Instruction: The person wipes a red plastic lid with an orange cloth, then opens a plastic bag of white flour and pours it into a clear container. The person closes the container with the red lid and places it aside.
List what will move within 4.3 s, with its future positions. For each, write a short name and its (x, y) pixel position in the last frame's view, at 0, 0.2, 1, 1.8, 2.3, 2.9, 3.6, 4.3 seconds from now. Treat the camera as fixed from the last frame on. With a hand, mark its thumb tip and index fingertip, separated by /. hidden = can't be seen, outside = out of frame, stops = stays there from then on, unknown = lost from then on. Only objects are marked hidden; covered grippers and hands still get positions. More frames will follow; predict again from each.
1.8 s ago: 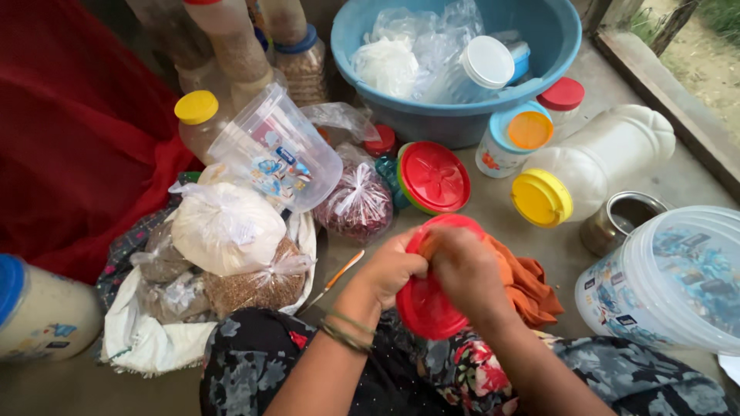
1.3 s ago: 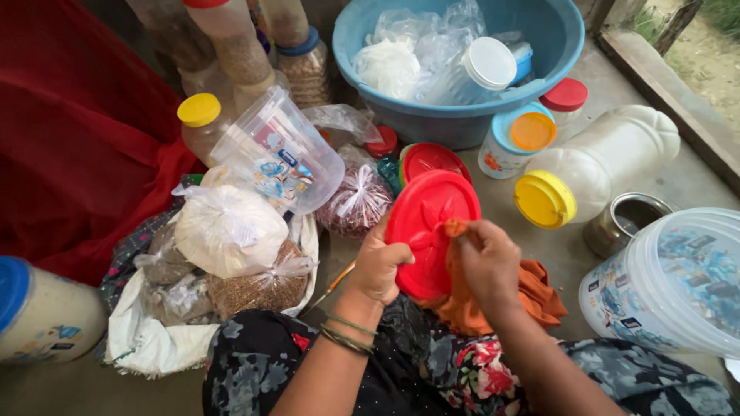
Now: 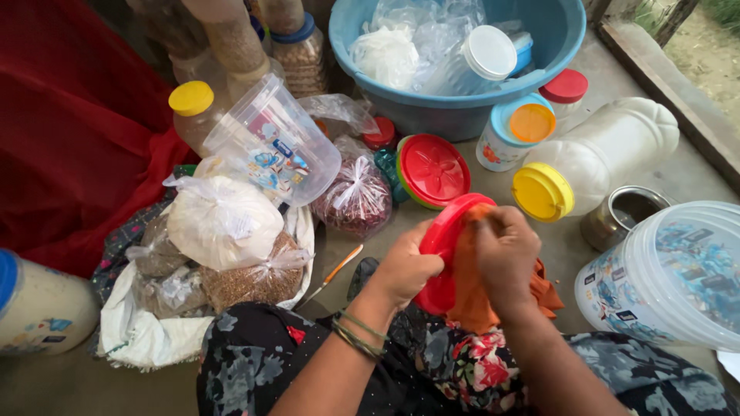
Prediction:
red plastic lid with flower pattern: (449, 250) (441, 228) (432, 238) (409, 226) (446, 233) (437, 265) (446, 264) (450, 267)
orange cloth: (481, 283) (515, 282) (480, 278) (472, 272) (506, 285) (488, 292) (526, 283) (533, 285)
left hand: (440, 266)/(459, 221) (411, 249)/(414, 200) (398, 257)/(405, 203) (368, 249)/(376, 205) (408, 269)/(426, 219) (424, 283)/(445, 229) (430, 282)/(451, 228) (432, 287)/(454, 238)
right hand: (483, 217)/(487, 212) (439, 252)/(438, 250) (484, 223)/(495, 207) (488, 227)/(486, 215) (429, 257)/(422, 246) (456, 220)/(460, 210) (462, 216)/(464, 218) (466, 215)/(467, 215)

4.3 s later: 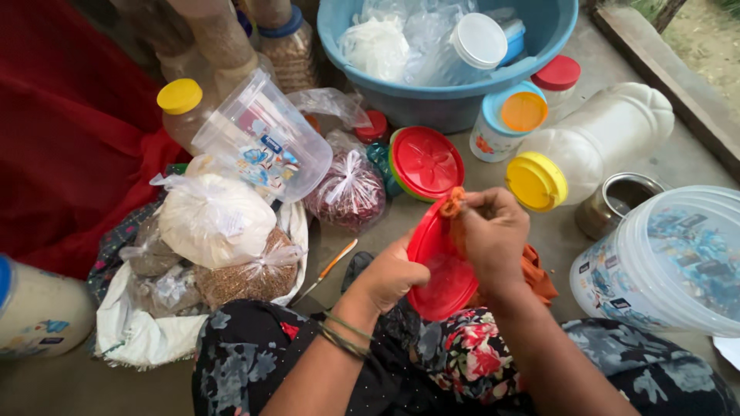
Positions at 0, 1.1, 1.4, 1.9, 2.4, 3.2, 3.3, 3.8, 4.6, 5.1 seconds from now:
red plastic lid with flower pattern: (443, 259) (435, 250) (444, 247) (434, 263) (441, 251) (441, 252) (434, 252) (437, 246) (441, 251) (453, 224)
orange cloth: (526, 275) (523, 273) (481, 263) (513, 264) (528, 276) (528, 277) (510, 263) (476, 272) (526, 281) (520, 273)
left hand: (424, 279)/(446, 229) (424, 274)/(441, 227) (424, 276)/(447, 225) (419, 259)/(443, 226) (424, 273)/(448, 228) (426, 275)/(447, 232) (426, 264)/(443, 238) (429, 273)/(451, 222) (437, 266)/(456, 225) (431, 260)/(453, 231)
right hand: (458, 205)/(459, 206) (460, 198)/(466, 200) (467, 192)/(468, 196) (438, 230)/(439, 233) (464, 200)/(468, 200) (462, 204)/(466, 205) (436, 229)/(441, 229) (461, 192)/(461, 187) (460, 212)/(459, 205) (453, 220)/(452, 213)

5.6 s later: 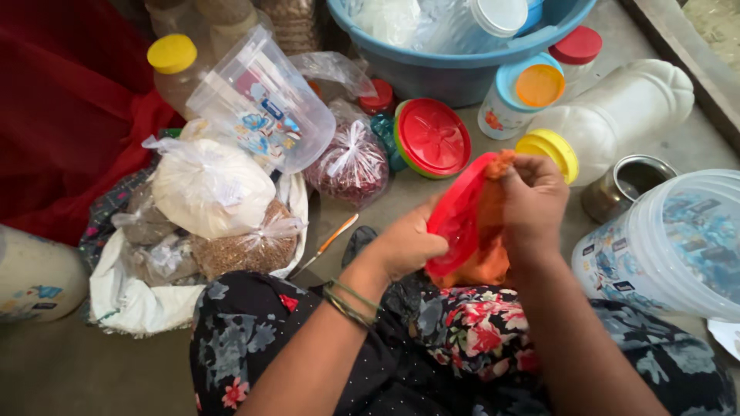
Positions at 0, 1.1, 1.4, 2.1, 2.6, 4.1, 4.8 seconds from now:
red plastic lid with flower pattern: (460, 215) (432, 191) (431, 192) (429, 200) (437, 198) (416, 209) (437, 193)
orange cloth: (488, 240) (514, 253) (516, 251) (510, 260) (517, 246) (512, 246) (517, 255)
left hand: (446, 246)/(470, 195) (389, 199)/(418, 185) (392, 198)/(419, 193) (393, 210)/(418, 186) (408, 235)/(429, 195) (386, 212)/(421, 191) (415, 231)/(424, 183)
right hand: (500, 164)/(500, 164) (432, 204)/(430, 194) (433, 201)/(427, 195) (443, 193)/(442, 185) (426, 215)/(422, 207) (420, 220)/(416, 212) (451, 197)/(450, 188)

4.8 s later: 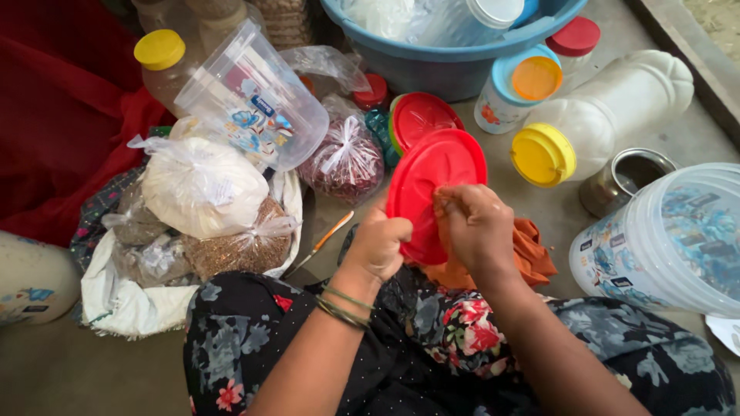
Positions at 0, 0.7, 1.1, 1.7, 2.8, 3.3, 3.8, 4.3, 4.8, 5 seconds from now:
red plastic lid with flower pattern: (434, 193) (415, 216) (428, 194) (441, 188) (432, 195) (442, 196) (437, 197) (413, 207) (384, 233) (379, 234)
orange cloth: (515, 254) (515, 248) (514, 255) (509, 255) (516, 256) (524, 256) (520, 256) (469, 271) (465, 271) (461, 266)
left hand: (412, 231)/(420, 182) (390, 206)/(425, 196) (409, 225)/(420, 173) (426, 232)/(444, 188) (412, 235)/(425, 204) (417, 235)/(436, 202) (416, 240)/(428, 201) (381, 252)/(388, 195) (351, 272)/(370, 216) (344, 270)/(363, 218)
right hand: (448, 197)/(447, 188) (428, 223)/(420, 219) (437, 207)/(431, 198) (440, 198)/(442, 190) (442, 207)/(438, 200) (449, 195)/(448, 188) (455, 196)/(455, 191) (450, 197)/(451, 197) (384, 211)/(381, 205) (378, 217)/(373, 214)

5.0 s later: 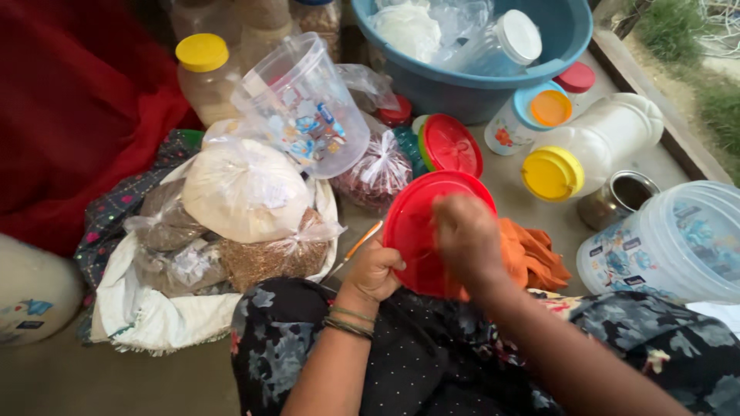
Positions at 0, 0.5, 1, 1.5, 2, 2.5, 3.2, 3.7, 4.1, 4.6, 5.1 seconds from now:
red plastic lid with flower pattern: (435, 231) (435, 234) (423, 215) (416, 213) (428, 219) (410, 214) (408, 211) (417, 233) (439, 229) (419, 216) (418, 219)
orange cloth: (524, 257) (520, 254) (507, 262) (496, 256) (500, 252) (483, 258) (490, 255) (504, 255) (503, 251) (512, 256) (511, 258)
left hand: (400, 266)/(417, 216) (399, 264)/(416, 215) (376, 224)/(401, 201) (369, 221)/(398, 204) (396, 243)/(408, 217) (388, 251)/(395, 206) (375, 224)/(403, 208) (401, 252)/(411, 209) (403, 258)/(407, 211) (396, 255)/(399, 213) (374, 227)/(395, 208)
right hand: (439, 214)/(435, 211) (437, 212)/(425, 204) (460, 216)/(449, 213) (418, 256)/(409, 251) (409, 210)/(398, 204) (438, 180)/(436, 174) (428, 193)/(424, 184) (426, 208)/(417, 199) (411, 222)/(404, 216) (465, 220)/(470, 223) (466, 208)/(479, 194)

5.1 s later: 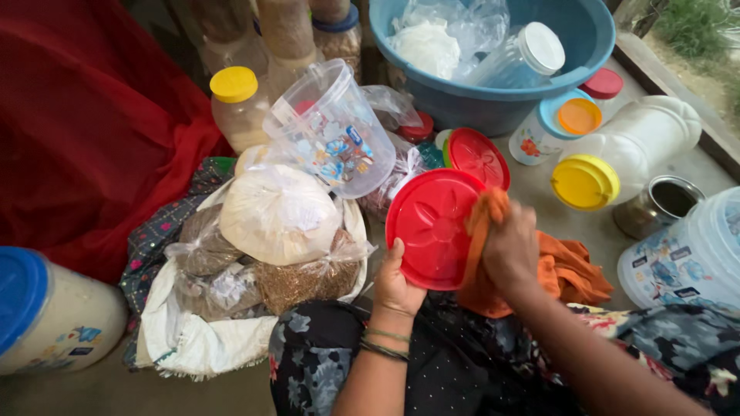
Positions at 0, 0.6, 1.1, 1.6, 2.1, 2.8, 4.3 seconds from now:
red plastic lid with flower pattern: (439, 229) (403, 246) (423, 222) (434, 245) (431, 226) (214, 224) (197, 264)
orange cloth: (538, 266) (516, 265) (513, 259) (531, 251) (512, 285) (481, 264) (527, 248)
clear container with blue floral print: (331, 129) (331, 129) (331, 129) (331, 129) (331, 129) (331, 129) (502, 201)
left hand: (396, 239)/(416, 219) (394, 233)/(404, 221) (404, 253)/(400, 219) (406, 270)/(418, 232) (400, 259)/(397, 224) (182, 258)/(174, 235) (470, 219)/(444, 197)
right hand: (488, 215)/(501, 201) (455, 285)/(458, 244) (539, 239)/(520, 233) (420, 255)/(420, 204) (441, 391)/(446, 388) (497, 284)/(493, 277) (531, 261)/(547, 249)

